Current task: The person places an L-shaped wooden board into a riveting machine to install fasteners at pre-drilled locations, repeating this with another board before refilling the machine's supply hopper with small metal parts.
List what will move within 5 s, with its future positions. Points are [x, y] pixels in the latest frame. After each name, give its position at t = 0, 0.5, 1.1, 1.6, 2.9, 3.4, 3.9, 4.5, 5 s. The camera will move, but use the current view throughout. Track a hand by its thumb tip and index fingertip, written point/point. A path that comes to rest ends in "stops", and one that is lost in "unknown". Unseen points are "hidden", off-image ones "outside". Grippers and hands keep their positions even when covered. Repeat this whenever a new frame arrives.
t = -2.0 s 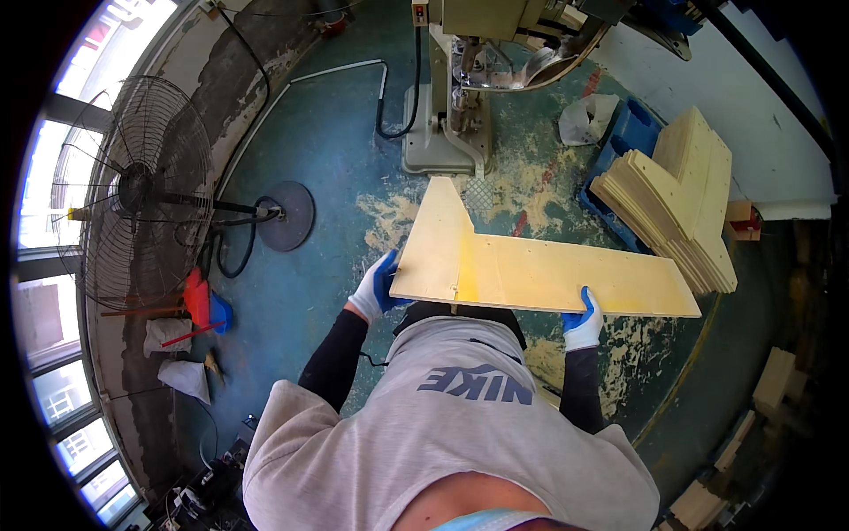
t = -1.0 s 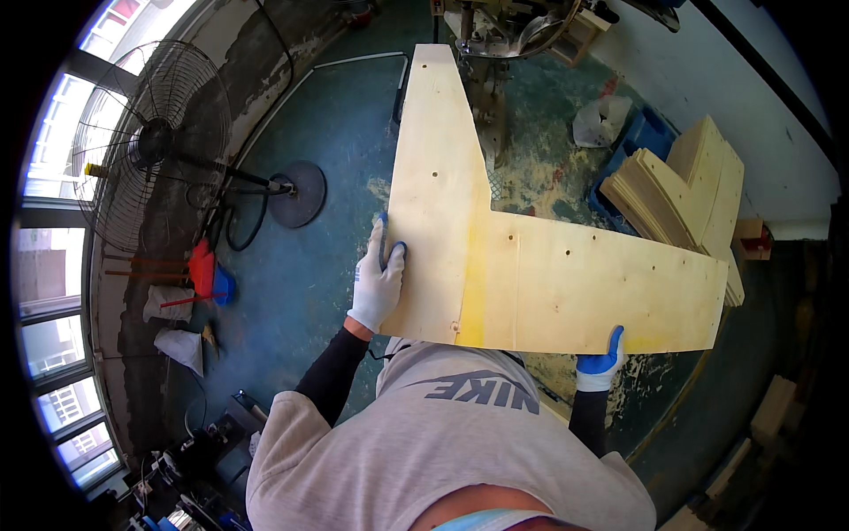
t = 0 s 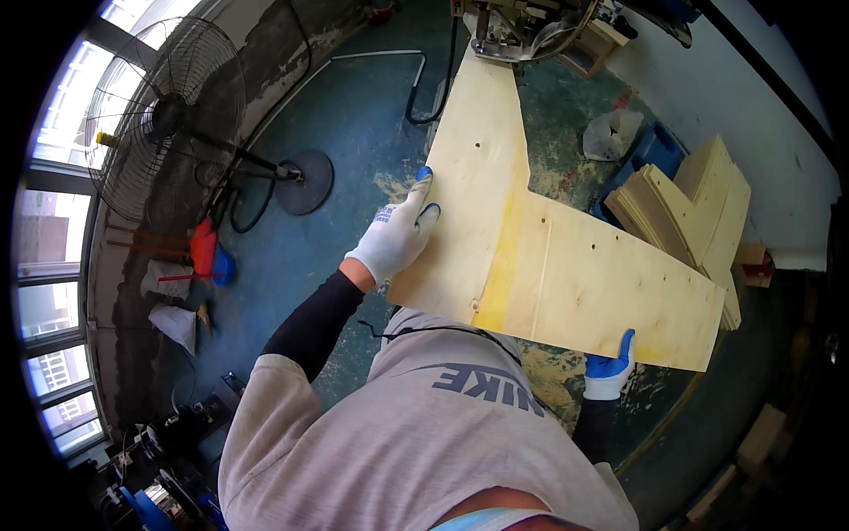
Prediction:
L-shaped plywood board: [523, 250] [521, 256] [522, 256] [524, 250] [535, 256] [529, 257] [530, 253] [557, 263] [566, 288]
left hand: [432, 217]/[421, 182] [431, 224]/[420, 189] [432, 220]/[422, 186] [434, 222]/[423, 184] [437, 218]/[424, 187] [441, 223]/[425, 192] [446, 235]/[432, 194] [401, 198]/[411, 198] [438, 48]/[441, 49]

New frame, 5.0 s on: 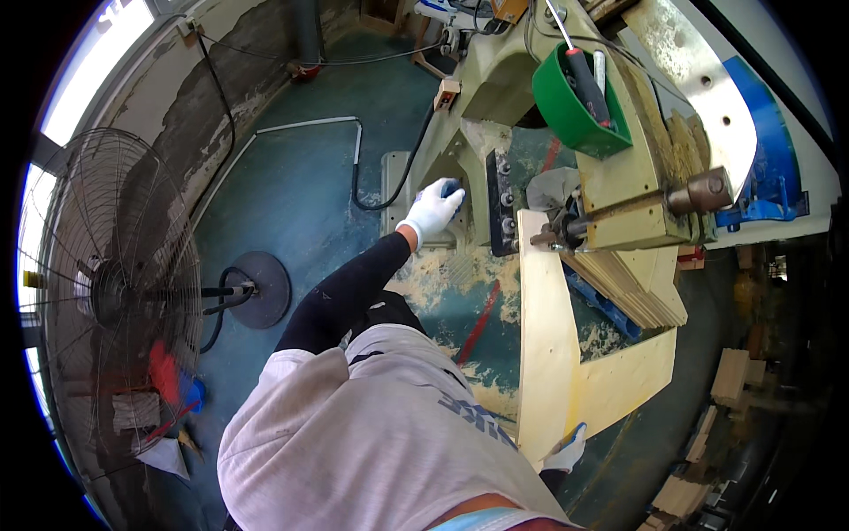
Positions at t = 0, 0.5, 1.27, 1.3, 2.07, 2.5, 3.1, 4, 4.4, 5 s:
L-shaped plywood board: [578, 385] [573, 396] [567, 408] [567, 408] [560, 412] [560, 414] [560, 418] [553, 403] [591, 389] [579, 374]
left hand: [462, 192]/[457, 185] [481, 34]/[466, 18] [442, 108]/[429, 92] [443, 109]/[430, 92] [486, 13]/[490, 12] [492, 15]/[494, 12] [447, 106]/[439, 89] [482, 248]/[482, 248] [539, 345]/[538, 346] [548, 364]/[547, 361]
right hand: [583, 428]/[579, 422] [588, 435]/[577, 434] [587, 436]/[579, 443] [587, 435]/[579, 443] [583, 443]/[574, 449] [583, 445]/[575, 449] [585, 445]/[575, 450] [571, 431]/[562, 431] [603, 430]/[598, 426] [588, 408]/[581, 407]

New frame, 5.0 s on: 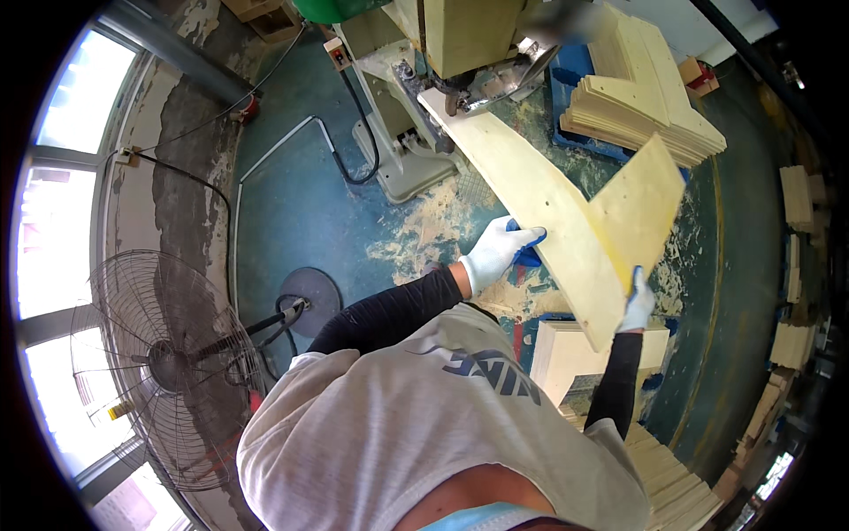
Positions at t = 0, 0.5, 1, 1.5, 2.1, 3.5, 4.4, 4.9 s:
L-shaped plywood board: [605, 232] [616, 234] [668, 222] [591, 255] [659, 203] [631, 216] [619, 237] [641, 167]
left hand: [544, 233]/[548, 230] [542, 229]/[546, 235] [544, 206]/[562, 202] [551, 221]/[553, 221] [562, 196]/[565, 181] [564, 191]/[561, 179] [545, 221]/[549, 203] [592, 168]/[590, 154]
right hand: [643, 270]/[637, 271] [653, 272]/[644, 270] [740, 276]/[739, 262] [633, 292]/[625, 287] [708, 237]/[702, 228] [675, 243]/[660, 233] [661, 271]/[660, 261] [698, 183]/[684, 179]

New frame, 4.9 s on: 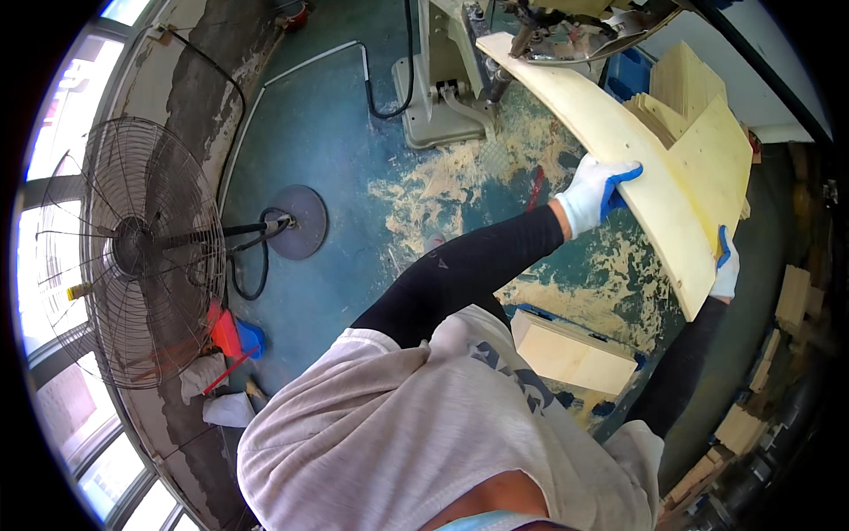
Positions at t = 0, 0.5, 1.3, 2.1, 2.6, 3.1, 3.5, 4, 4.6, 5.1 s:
L-shaped plywood board: [679, 186] [643, 185] [536, 268] [628, 263] [627, 234] [652, 202] [612, 215] [626, 196] [607, 183] [629, 208]
left hand: [639, 162]/[638, 150] [615, 181]/[611, 160] [495, 203]/[506, 189] [548, 176]/[557, 169] [575, 189]/[575, 174] [597, 170]/[593, 161] [551, 181]/[549, 169] [584, 191]/[570, 163] [656, 110]/[635, 100] [669, 146]/[654, 140]
right hand: [723, 227]/[711, 218] [674, 239]/[661, 233] [538, 328]/[518, 315] [661, 302]/[648, 281] [651, 272]/[638, 253] [691, 237]/[681, 225] [633, 246]/[624, 239] [643, 227]/[634, 226] [729, 227]/[725, 226] [720, 178]/[716, 180]

